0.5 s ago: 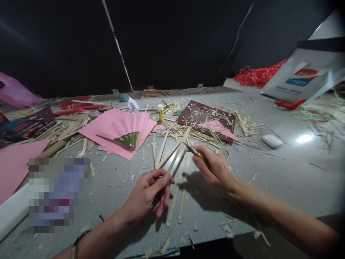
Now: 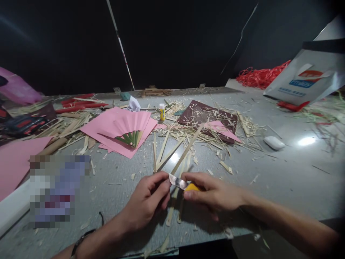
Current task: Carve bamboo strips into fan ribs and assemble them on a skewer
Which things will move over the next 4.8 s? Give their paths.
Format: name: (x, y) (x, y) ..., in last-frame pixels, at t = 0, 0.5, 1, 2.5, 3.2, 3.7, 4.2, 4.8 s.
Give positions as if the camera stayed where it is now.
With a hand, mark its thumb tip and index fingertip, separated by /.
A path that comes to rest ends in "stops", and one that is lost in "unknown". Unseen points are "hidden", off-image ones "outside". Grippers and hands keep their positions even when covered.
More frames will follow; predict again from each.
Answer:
yellow utility knife: (191, 188) (192, 189) (205, 169) (196, 178) (196, 189) (223, 169) (203, 193) (257, 129)
thin bamboo strip: (184, 155) (185, 157) (185, 158) (180, 162) (178, 169) (182, 166) (180, 171) (173, 182)
left hand: (173, 179)/(170, 197) (174, 181)/(171, 198) (172, 186)/(173, 203) (168, 177)/(174, 183) (174, 180)/(171, 197) (168, 183)/(165, 200) (170, 185)/(175, 198) (166, 187)/(163, 207)
right hand: (181, 196)/(184, 195) (181, 187)/(195, 201) (206, 148)/(217, 162) (185, 165)/(194, 184) (181, 177)/(187, 194) (215, 136)/(223, 152) (181, 180)/(190, 199) (242, 110)/(245, 132)

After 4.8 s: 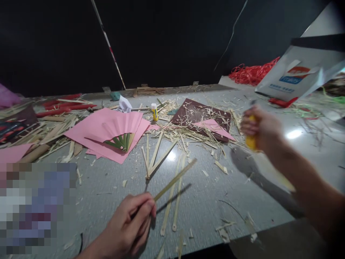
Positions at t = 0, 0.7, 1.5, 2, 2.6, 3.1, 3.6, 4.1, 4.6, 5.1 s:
yellow utility knife: (252, 129) (201, 173) (219, 153) (190, 204) (226, 150) (195, 194) (213, 170) (195, 190) (215, 169) (206, 178)
left hand: (158, 195)/(156, 216) (166, 197)/(171, 209) (159, 200)/(156, 218) (164, 199)/(161, 216) (159, 195)/(155, 212) (163, 196)/(158, 214) (158, 199)/(155, 217) (160, 200)/(155, 219) (158, 202)/(155, 218) (165, 193)/(160, 210)
right hand: (236, 110)/(239, 133) (186, 149)/(186, 162) (202, 134)/(206, 149) (169, 195)/(183, 217) (215, 125)/(216, 142) (174, 183)/(186, 201) (202, 146)/(206, 164) (175, 181)/(187, 199) (204, 148)/(209, 166) (187, 162)/(197, 179)

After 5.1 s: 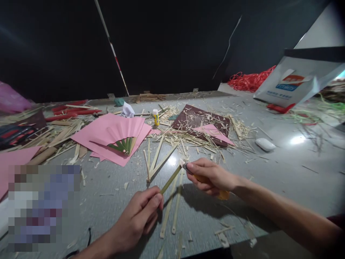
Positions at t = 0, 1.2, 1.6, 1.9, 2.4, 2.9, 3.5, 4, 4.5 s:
yellow utility knife: (204, 180) (200, 174) (195, 195) (189, 209) (221, 153) (197, 195) (203, 181) (193, 202) (202, 190)
thin bamboo strip: (162, 191) (169, 192) (165, 194) (166, 197) (162, 198) (161, 201) stops
left hand: (165, 194)/(160, 211) (166, 202)/(172, 214) (169, 195)/(171, 208) (171, 203)/(165, 214) (168, 199)/(166, 224) (167, 199)/(165, 219) (165, 200)/(162, 220) stops
right hand: (186, 164)/(196, 181) (181, 168)/(189, 180) (176, 178)/(182, 200) (170, 197)/(184, 221) (207, 135)/(209, 149) (178, 180)/(189, 199) (190, 151)/(197, 168) (173, 190)/(184, 212) (184, 169)/(195, 189)

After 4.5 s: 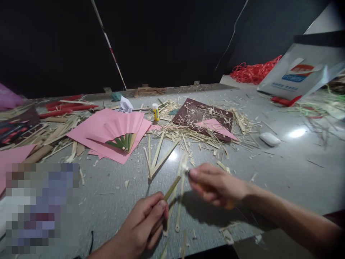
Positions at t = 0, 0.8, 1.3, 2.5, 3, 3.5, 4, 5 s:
yellow utility knife: (207, 189) (197, 200) (255, 126) (255, 132) (214, 162) (231, 234) (210, 176) (200, 200)
thin bamboo strip: (163, 200) (164, 196) (158, 198) (159, 199) (175, 176) (184, 192) (175, 187) (179, 181)
left hand: (169, 201)/(164, 220) (170, 196)/(162, 213) (166, 195)/(162, 214) (164, 197)/(160, 216) (173, 191)/(175, 195) (187, 198)/(192, 201) (177, 189)/(185, 193) (178, 190)/(174, 204)
right hand: (187, 167)/(199, 187) (178, 181)/(191, 203) (248, 98)/(245, 126) (224, 115)/(224, 138) (193, 150)/(198, 156) (205, 236)/(210, 238) (192, 167)/(197, 178) (181, 190)/(196, 213)

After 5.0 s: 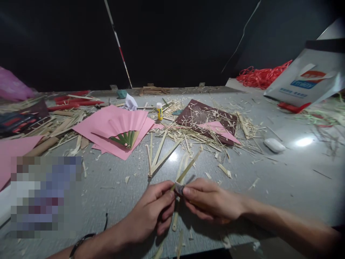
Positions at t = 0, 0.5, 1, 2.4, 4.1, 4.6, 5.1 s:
yellow utility knife: (198, 201) (199, 205) hidden (198, 208) hidden hidden (210, 192)
thin bamboo strip: (179, 181) (180, 186) (191, 203) (171, 199) (170, 199) (170, 199) (163, 198)
left hand: (177, 189)/(172, 203) (177, 195)/(178, 207) (180, 208)/(183, 225) (185, 198)/(175, 210) (175, 197)/(177, 213) (176, 198)/(178, 214) (171, 190)/(171, 202)

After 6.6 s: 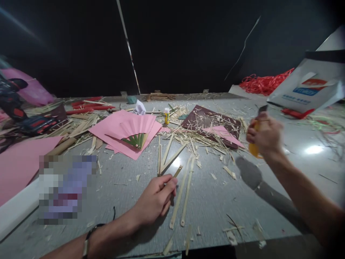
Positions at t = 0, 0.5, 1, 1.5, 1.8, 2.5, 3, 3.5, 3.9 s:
yellow utility knife: (256, 133) (201, 184) (196, 177) (195, 189) (195, 195) (192, 190) (201, 181) (194, 196) (191, 195)
thin bamboo strip: (167, 187) (168, 189) (165, 186) (163, 201) (163, 197) (164, 197) (161, 201) (164, 204) (163, 200)
left hand: (180, 177)/(175, 193) (180, 177)/(176, 193) (181, 172)/(177, 188) (188, 187)/(181, 190) (187, 185)/(182, 194) (185, 179)/(183, 190) (177, 179)/(173, 195) (185, 193)/(182, 204) (187, 190)/(186, 209)
right hand: (242, 118)/(231, 137) (182, 170)/(194, 190) (181, 166)/(194, 184) (181, 175)/(192, 195) (178, 178)/(186, 198) (175, 177)/(185, 197) (185, 161)/(191, 178) (179, 185)/(192, 206) (177, 182)/(187, 206)

